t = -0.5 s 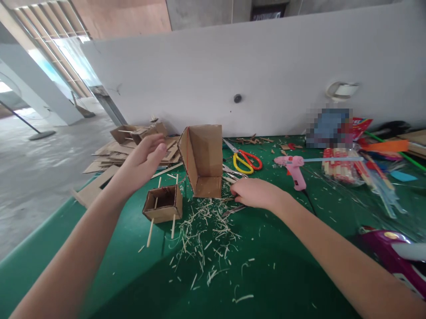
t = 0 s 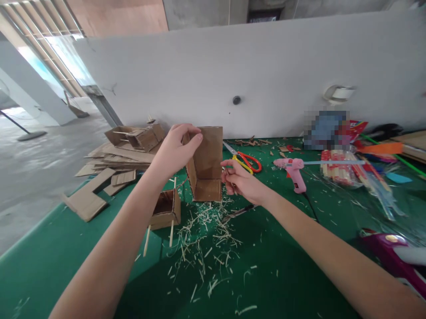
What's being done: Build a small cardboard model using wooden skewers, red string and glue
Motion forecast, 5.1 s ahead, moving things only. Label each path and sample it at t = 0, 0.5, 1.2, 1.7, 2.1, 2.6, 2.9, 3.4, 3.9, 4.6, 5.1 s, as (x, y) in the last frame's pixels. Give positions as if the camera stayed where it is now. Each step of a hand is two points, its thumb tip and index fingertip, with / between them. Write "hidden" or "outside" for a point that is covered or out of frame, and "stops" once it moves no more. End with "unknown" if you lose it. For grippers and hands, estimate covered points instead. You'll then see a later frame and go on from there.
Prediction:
thin wooden skewer: hidden (204, 181) (201, 184) (201, 184) (201, 184) (194, 185) (193, 185) (192, 185) (191, 185) (192, 186) hidden
left hand: (201, 136)/(202, 133) (204, 141)/(202, 137) (203, 148)/(205, 145) (203, 148)/(205, 144) (204, 148)/(206, 142) (204, 148)/(205, 138) stops
right hand: (227, 176)/(223, 165) (219, 156)/(224, 175) (216, 163)/(222, 177) (215, 164)/(220, 176) (216, 158)/(222, 174) (210, 165)/(214, 178) stops

